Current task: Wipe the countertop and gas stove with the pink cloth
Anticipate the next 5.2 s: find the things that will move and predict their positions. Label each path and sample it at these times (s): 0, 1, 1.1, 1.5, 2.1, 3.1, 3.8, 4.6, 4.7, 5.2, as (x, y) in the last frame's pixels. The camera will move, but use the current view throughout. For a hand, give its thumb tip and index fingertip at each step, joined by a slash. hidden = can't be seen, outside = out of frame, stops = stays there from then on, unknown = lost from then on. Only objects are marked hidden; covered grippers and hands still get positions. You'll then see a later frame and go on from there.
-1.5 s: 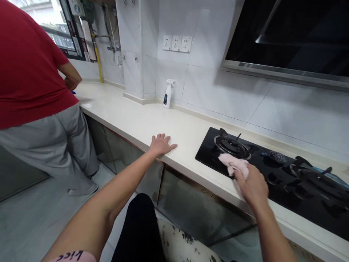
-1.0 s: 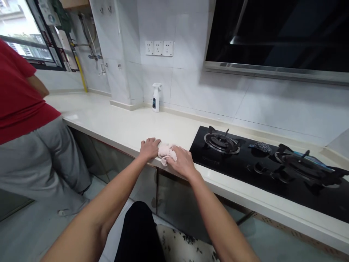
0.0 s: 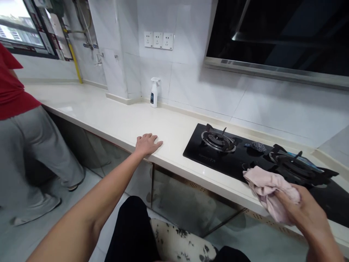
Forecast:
pink cloth: (271, 191) (229, 166) (213, 162) (178, 155) (269, 195) (167, 156) (269, 207) (213, 179) (206, 176) (291, 217)
right hand: (286, 188)/(289, 179) (213, 170)/(216, 159) (198, 167)/(202, 156) (165, 167)/(168, 153) (263, 202)/(266, 188) (159, 172)/(153, 158) (266, 223)/(265, 214) (205, 193)/(206, 182) (199, 185)/(198, 180) (286, 232)/(287, 226)

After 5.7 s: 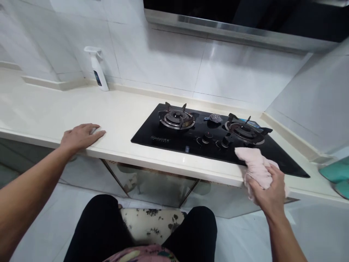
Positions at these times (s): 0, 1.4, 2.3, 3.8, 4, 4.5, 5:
pink cloth: (260, 171) (216, 160) (226, 163) (201, 165) (242, 174) (253, 180) (158, 163)
right hand: (247, 175)/(260, 166) (209, 162)/(210, 155) (225, 169)/(224, 159) (195, 181)/(197, 166) (240, 193)/(242, 178) (243, 193)/(241, 190) (149, 180)/(144, 170)

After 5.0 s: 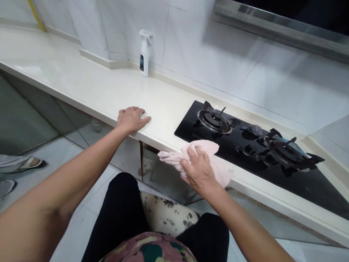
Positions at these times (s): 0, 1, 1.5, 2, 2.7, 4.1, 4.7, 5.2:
pink cloth: (196, 160) (260, 190) (213, 164) (207, 159) (200, 153) (183, 130) (187, 131) (207, 137)
left hand: (150, 117)/(145, 113) (148, 116)/(144, 113) (191, 132)/(191, 123) unknown
right hand: (183, 173)/(182, 163) (260, 197)/(258, 187) (206, 147)/(209, 147) unknown

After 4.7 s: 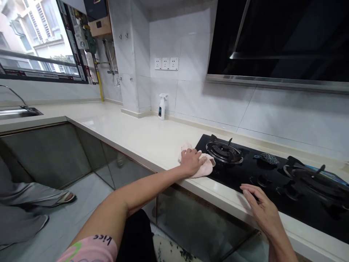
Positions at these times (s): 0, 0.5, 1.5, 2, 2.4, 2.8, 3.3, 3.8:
pink cloth: (198, 162) (219, 167) (205, 149) (206, 151) (189, 151) (195, 140) (184, 136) (158, 147)
left hand: (205, 157)/(201, 156) (239, 173)/(234, 168) (220, 154)/(212, 148) (213, 156)/(210, 152) (192, 154)/(192, 147) (200, 141)/(199, 135) (188, 136)/(189, 135) (161, 151)/(162, 146)
right hand: (244, 190)/(239, 189) (246, 190)/(242, 188) (240, 196)/(236, 194) (239, 193)/(236, 192) (237, 196)/(235, 192) (234, 198)/(233, 192) (235, 194)/(235, 193) (235, 196)/(235, 195)

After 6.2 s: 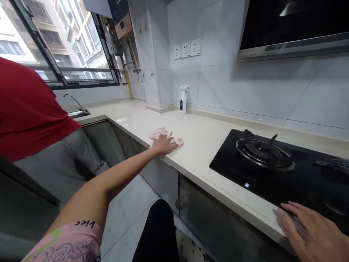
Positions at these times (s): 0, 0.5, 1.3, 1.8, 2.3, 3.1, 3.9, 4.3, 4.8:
pink cloth: (166, 139) (200, 158) (151, 140) (223, 184) (186, 163) (165, 149) (218, 186) (210, 187) (165, 159)
left hand: (177, 144)/(174, 140) (220, 171)/(215, 161) (157, 140)/(156, 138) (242, 209)/(237, 192) (191, 176)/(190, 164) (172, 152)/(170, 149) (240, 222)/(240, 191) (178, 147)/(180, 145) (171, 134)/(175, 135)

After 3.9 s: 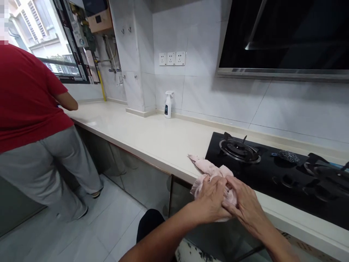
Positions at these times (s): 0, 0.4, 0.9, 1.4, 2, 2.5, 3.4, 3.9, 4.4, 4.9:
pink cloth: (214, 183) (205, 186) (158, 165) (158, 163) (245, 206) (318, 246) (249, 196) (202, 177) (193, 172) (297, 221)
left hand: (236, 211)/(233, 185) (172, 152)/(173, 149) (163, 140)/(166, 140) (161, 146)/(165, 146) (261, 194)/(257, 188) (316, 218)/(304, 213) (255, 208)/(250, 186) (197, 182)/(197, 170) (189, 176)/(188, 166) (290, 225)/(290, 210)
right hand: (225, 203)/(227, 181) (208, 185)/(209, 173) (154, 164)/(160, 152) (156, 160)/(158, 147) (241, 201)/(236, 193) (334, 242)/(321, 223) (256, 191)/(254, 183) (200, 188)/(205, 170) (196, 181)/(197, 169) (304, 234)/(299, 210)

